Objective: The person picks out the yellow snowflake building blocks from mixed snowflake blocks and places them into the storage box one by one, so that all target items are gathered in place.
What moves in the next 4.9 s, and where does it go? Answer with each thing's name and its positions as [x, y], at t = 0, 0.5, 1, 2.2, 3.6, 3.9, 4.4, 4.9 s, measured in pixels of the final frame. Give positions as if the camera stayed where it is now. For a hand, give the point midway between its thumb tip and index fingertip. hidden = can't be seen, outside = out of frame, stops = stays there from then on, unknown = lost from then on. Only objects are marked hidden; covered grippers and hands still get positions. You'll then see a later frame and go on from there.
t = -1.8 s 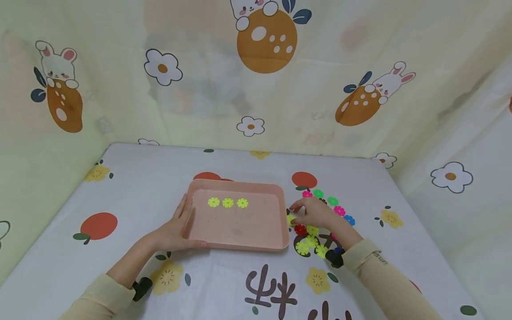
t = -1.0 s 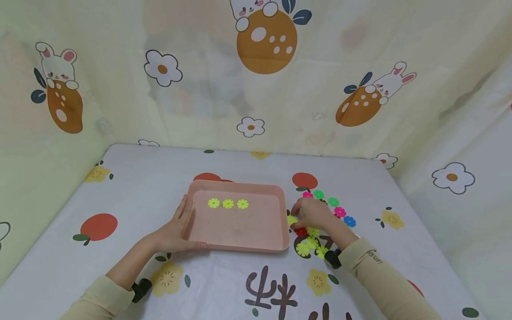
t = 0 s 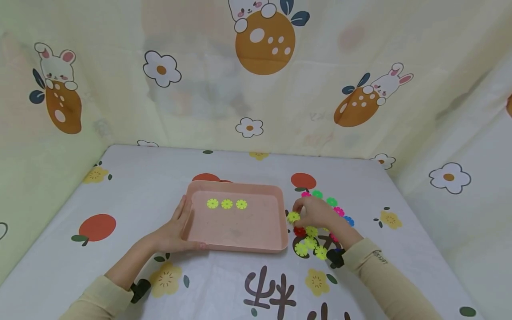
yellow snowflake block: [294, 217] [295, 208] [283, 204] [257, 205] stops
right hand: [300, 217] [301, 209] [289, 205] [267, 206] [270, 201] [275, 202] [287, 204] [307, 206]

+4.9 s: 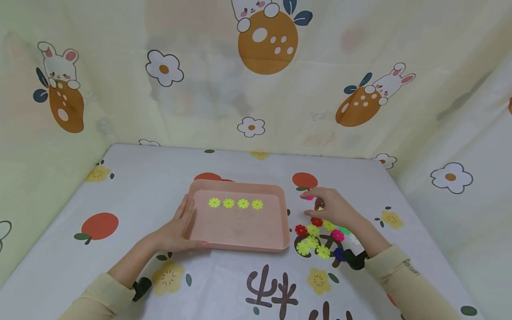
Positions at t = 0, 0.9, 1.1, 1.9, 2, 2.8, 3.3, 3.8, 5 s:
yellow snowflake block: [321, 210] [321, 210] [321, 210] [319, 211] [319, 211] [320, 210] [308, 206] [292, 204] [240, 196]
right hand: [309, 205] [326, 208] [326, 209] [324, 211] [324, 210] [325, 211] [314, 208] [299, 204] [249, 196]

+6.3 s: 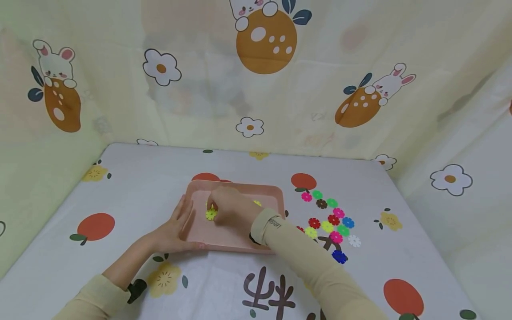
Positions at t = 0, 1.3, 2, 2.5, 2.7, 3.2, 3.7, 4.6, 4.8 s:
right hand: [227, 214] [234, 201] [258, 198] [281, 201] [290, 204] [311, 211] [325, 216] [332, 224] [331, 226]

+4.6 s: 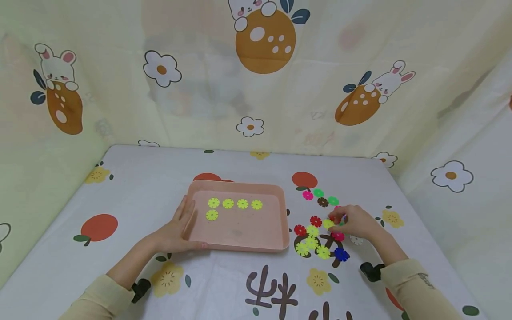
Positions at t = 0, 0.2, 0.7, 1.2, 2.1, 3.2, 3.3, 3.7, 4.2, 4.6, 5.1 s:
yellow snowflake block: [329, 224] [328, 224] [328, 226] [329, 225] [313, 214] [275, 204] [271, 203] [255, 199] [239, 203] [233, 207] [227, 214]
right hand: [333, 222] [332, 224] [334, 226] [334, 226] [317, 216] [282, 205] [278, 203] [262, 199] [246, 204] [241, 208] [241, 215]

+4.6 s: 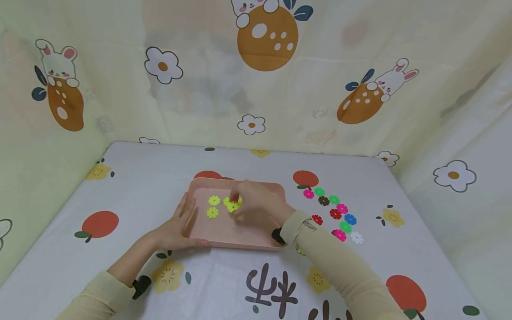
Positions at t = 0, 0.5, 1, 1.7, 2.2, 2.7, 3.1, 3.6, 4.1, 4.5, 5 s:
yellow snowflake block: [234, 205] [227, 212] stops
right hand: [242, 207] [241, 213] [241, 212] [238, 207] [249, 204] [266, 203] [284, 205] [303, 210] [315, 215] [321, 219] [322, 224]

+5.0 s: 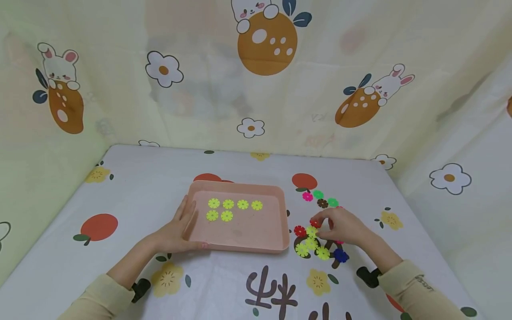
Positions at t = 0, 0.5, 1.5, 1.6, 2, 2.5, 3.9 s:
yellow snowflake block: [312, 231] [313, 231] [312, 233] [313, 232] [314, 230] [311, 225] [274, 212]
right hand: [321, 226] [319, 230] [319, 233] [319, 233] [320, 230] [318, 224] [282, 213]

